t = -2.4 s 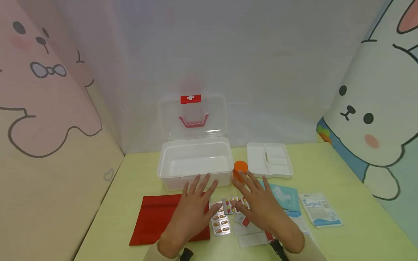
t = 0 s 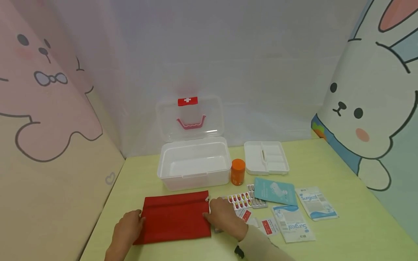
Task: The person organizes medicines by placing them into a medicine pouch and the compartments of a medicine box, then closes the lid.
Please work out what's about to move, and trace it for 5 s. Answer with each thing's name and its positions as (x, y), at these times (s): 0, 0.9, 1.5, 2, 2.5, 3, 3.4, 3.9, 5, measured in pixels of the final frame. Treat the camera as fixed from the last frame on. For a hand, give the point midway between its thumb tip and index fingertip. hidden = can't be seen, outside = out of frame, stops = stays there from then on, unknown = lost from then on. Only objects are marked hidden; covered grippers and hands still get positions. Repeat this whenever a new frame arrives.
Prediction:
red zippered pouch: (175, 217) (175, 218) (173, 219) (176, 215) (184, 201) (191, 193) (201, 188) (210, 181) (239, 175)
left hand: (142, 218) (141, 220) (136, 218) (136, 216) (141, 205) (149, 195) (157, 191) (166, 186) (198, 191)
right hand: (208, 214) (210, 212) (210, 213) (215, 209) (223, 194) (229, 183) (238, 175) (248, 165) (259, 159)

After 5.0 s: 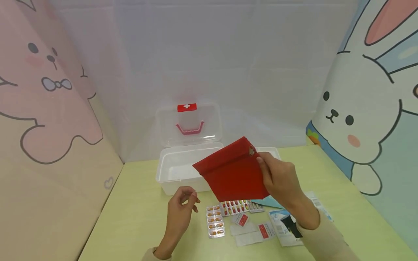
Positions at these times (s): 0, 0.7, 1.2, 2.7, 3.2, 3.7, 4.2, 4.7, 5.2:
red zippered pouch: (234, 173) (237, 174) (237, 171) (239, 170) (240, 168) (240, 168) (242, 166) (244, 165) (247, 166)
left hand: (196, 193) (230, 176) (244, 164) (241, 163) (234, 163) (229, 164) (223, 165) (219, 166) (216, 166)
right hand: (254, 160) (249, 163) (247, 164) (253, 164) (258, 161) (260, 159) (264, 158) (268, 158) (276, 157)

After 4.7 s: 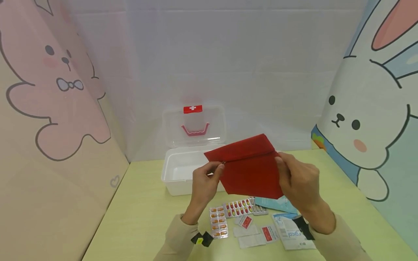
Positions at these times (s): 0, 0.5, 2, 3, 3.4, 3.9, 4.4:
red zippered pouch: (248, 167) (252, 167) (258, 170) (256, 196) (250, 205) (247, 207) (240, 189)
left hand: (224, 166) (220, 167) (199, 167) (227, 192) (232, 203) (233, 204) (229, 193)
right hand: (273, 160) (281, 159) (290, 159) (270, 173) (263, 178) (256, 178) (254, 165)

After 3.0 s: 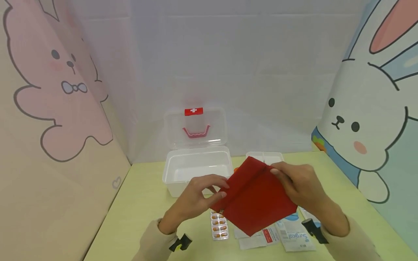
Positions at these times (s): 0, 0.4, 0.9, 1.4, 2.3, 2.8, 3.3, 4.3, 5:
red zippered pouch: (255, 196) (249, 205) (246, 207) (239, 189) (223, 167) (222, 173) (226, 185) (228, 182) (222, 181)
left hand: (227, 192) (231, 203) (232, 205) (229, 193) (222, 174) (221, 174) (226, 180) (210, 178) (202, 182)
right hand: (268, 173) (262, 178) (255, 178) (253, 165) (221, 179) (222, 179) (224, 178) (242, 174) (242, 177)

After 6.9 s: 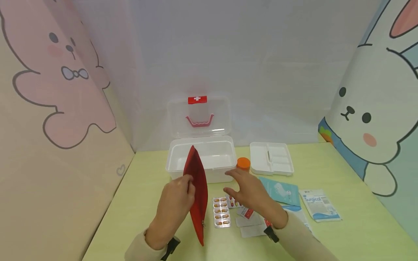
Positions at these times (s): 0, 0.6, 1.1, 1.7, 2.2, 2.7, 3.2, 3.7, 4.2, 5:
red zippered pouch: (197, 191) (193, 197) (193, 198) (194, 197) (194, 189) (195, 190) (199, 187) (207, 183) (213, 184) (225, 183)
blister pack of orange capsules: (221, 212) (221, 212) (219, 211) (218, 209) (215, 204) (219, 199) (228, 186) (233, 172) (223, 174) hidden
left hand: (191, 183) (186, 188) (186, 189) (188, 187) (188, 184) (188, 181) (192, 179) (200, 175) (210, 174) (221, 175)
right hand: (225, 182) (219, 208) (216, 211) (215, 209) (212, 200) (213, 192) (228, 179) (235, 165) (221, 165) (220, 171)

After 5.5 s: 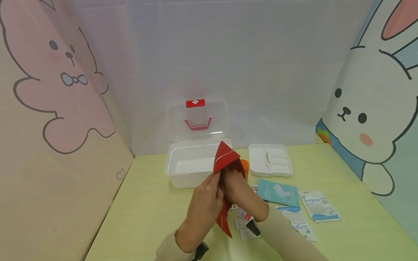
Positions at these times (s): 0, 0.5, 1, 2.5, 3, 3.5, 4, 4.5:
red zippered pouch: (225, 185) (224, 184) (222, 184) (203, 183) stops
left hand: (220, 179) (217, 179) (211, 184) (195, 177) stops
right hand: (218, 177) (216, 179) (216, 182) (236, 191) (235, 197) (237, 200) (236, 194) (241, 189)

